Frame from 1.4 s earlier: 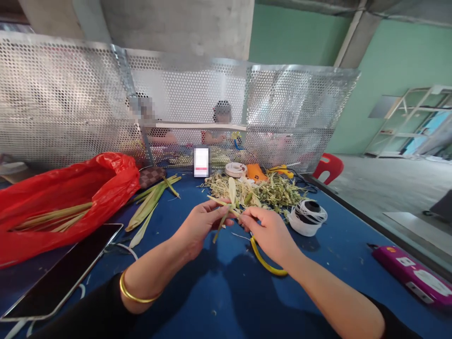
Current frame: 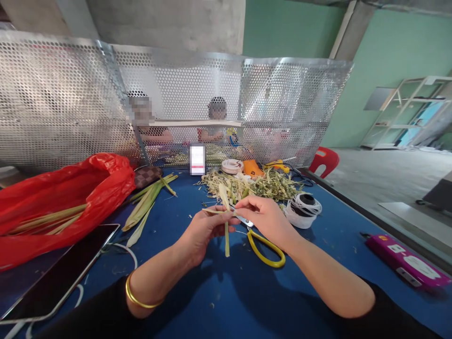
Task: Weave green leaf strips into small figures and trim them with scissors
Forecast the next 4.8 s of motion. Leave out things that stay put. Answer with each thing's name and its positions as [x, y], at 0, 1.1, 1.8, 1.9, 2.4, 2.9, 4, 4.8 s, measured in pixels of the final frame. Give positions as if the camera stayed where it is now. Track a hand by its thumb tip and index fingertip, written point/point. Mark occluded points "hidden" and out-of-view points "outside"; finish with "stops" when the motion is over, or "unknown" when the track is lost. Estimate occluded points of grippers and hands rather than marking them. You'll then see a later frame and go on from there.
woven green leaf strip figure: [227, 216] [238, 223] [231, 214] [236, 213] [235, 222] [235, 227] [226, 211] [225, 213]
left hand: [234, 211]/[232, 211] [246, 228]/[239, 228] [237, 212]/[235, 211] [229, 203]/[238, 212] [240, 219]/[243, 223] [245, 224]/[242, 235] [232, 211]/[232, 213] [229, 211]/[231, 209]
right hand: [237, 210]/[236, 212] [234, 212]/[244, 222] [240, 204]/[241, 203] [244, 200]/[245, 200] [239, 207]/[239, 206] [239, 208]/[238, 208] [230, 217]/[234, 228] [229, 215]/[227, 224]

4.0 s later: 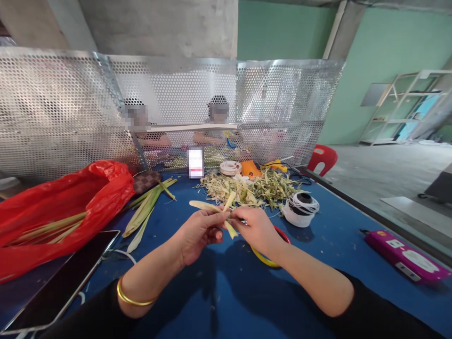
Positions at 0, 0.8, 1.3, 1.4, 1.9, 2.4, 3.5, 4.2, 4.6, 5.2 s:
woven green leaf strip figure: [224, 214] [223, 216] [224, 214] [224, 215] [226, 217] [233, 222] [223, 217] [223, 215] [226, 216] [227, 217]
left hand: [230, 213]/[230, 215] [226, 213]/[229, 212] [221, 209]/[234, 207] [223, 210]/[235, 207] [233, 216]/[235, 220] [238, 226]/[245, 231] [222, 214]/[229, 214] [226, 216]/[231, 211] [232, 219]/[238, 217] [229, 216]/[235, 212]
right hand: [228, 219]/[232, 230] [227, 217]/[225, 227] [231, 217]/[225, 221] [231, 218]/[224, 222] [234, 215]/[231, 218] [230, 217]/[228, 220] [228, 227]/[221, 226] [227, 236]/[213, 227] [229, 234]/[220, 235] [234, 219]/[233, 220]

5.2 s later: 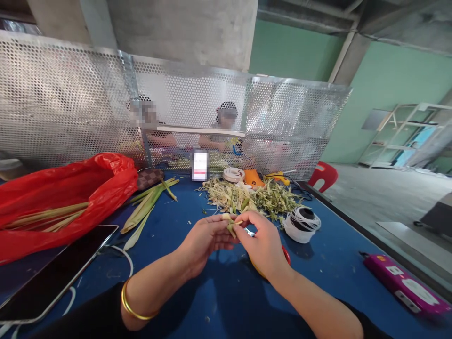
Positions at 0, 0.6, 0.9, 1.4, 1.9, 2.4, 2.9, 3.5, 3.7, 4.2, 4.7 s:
left hand: [233, 223]/[239, 220] [235, 221]/[235, 221] [231, 221]/[230, 221] [235, 231]/[238, 230] [239, 228]/[243, 236] [237, 224]/[236, 218] [235, 221]/[233, 214] [236, 225]/[236, 218] stops
right hand: [238, 226]/[237, 228] [238, 223]/[235, 227] [236, 228]/[226, 227] [233, 227]/[232, 227] [236, 226]/[242, 227] [236, 220]/[240, 232] [235, 222]/[239, 229] [241, 219]/[239, 216] [238, 222]/[238, 223] [237, 224]/[237, 227] [236, 224]/[239, 216]

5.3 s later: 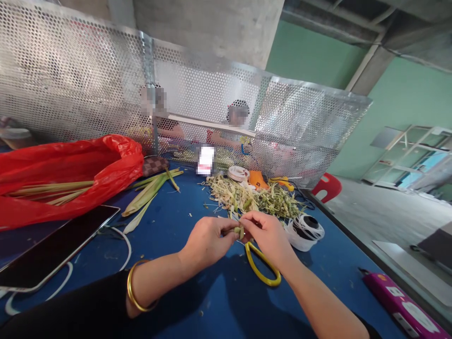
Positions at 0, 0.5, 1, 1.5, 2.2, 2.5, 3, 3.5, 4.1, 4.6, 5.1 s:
woven green leaf strip figure: [239, 229] [236, 229] [237, 225] [239, 230] [248, 232] [246, 234] [244, 232] [237, 222] [232, 218] stops
left hand: [233, 235]/[242, 239] [240, 238]/[247, 227] [238, 230]/[244, 226] [240, 236]/[245, 237] [249, 239]/[248, 242] [249, 243]/[246, 249] [249, 239]/[248, 246] [244, 225]/[241, 230] [239, 219]/[237, 226] [237, 210]/[235, 217] [242, 219]/[238, 226]
right hand: [241, 220]/[238, 227] [241, 218]/[238, 223] [242, 215]/[241, 226] [243, 222]/[241, 227] [243, 217]/[244, 224] [240, 220]/[242, 227] [243, 214]/[241, 221] [247, 213]/[246, 217] [240, 227]/[235, 233] [237, 230]/[231, 223] [235, 239]/[224, 234]

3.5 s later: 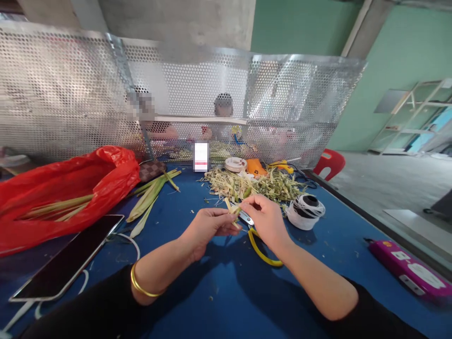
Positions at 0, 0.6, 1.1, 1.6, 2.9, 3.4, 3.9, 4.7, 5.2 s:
woven green leaf strip figure: [234, 213] [229, 209] [225, 205] [227, 207] [226, 208] [226, 209] [220, 203] [236, 212] [231, 205]
left hand: [241, 215]/[240, 219] [235, 209]/[235, 216] [232, 201]/[232, 208] [237, 209]/[235, 216] [235, 206]/[229, 211] [233, 204]/[234, 212] [228, 196]/[228, 204] [235, 208]/[243, 209] [231, 200]/[235, 207]
right hand: [244, 202]/[244, 206] [237, 217]/[234, 223] [234, 220]/[227, 215] [232, 229]/[222, 225] [219, 227]/[216, 230] [224, 224]/[225, 237] [234, 213]/[235, 223] [235, 213]/[235, 222] [238, 210]/[232, 196]

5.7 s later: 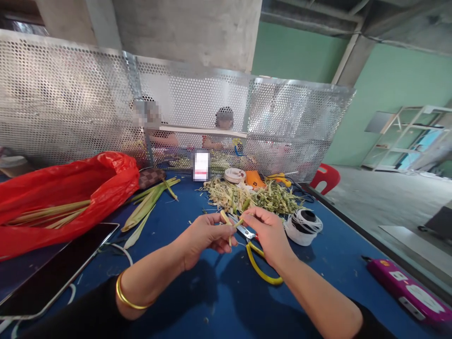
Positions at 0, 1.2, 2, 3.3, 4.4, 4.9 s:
woven green leaf strip figure: [233, 226] [234, 222] [229, 215] [230, 221] [233, 230] [235, 238]
left hand: [240, 228]/[235, 229] [238, 220]/[235, 223] [236, 220]/[234, 215] [233, 219]/[228, 213] [241, 230]/[237, 235] [247, 235]/[245, 242]
right hand: [242, 215]/[241, 221] [251, 206]/[247, 208] [229, 225]/[229, 239] [231, 228]/[233, 242] [238, 218]/[238, 224] [242, 217]/[245, 228]

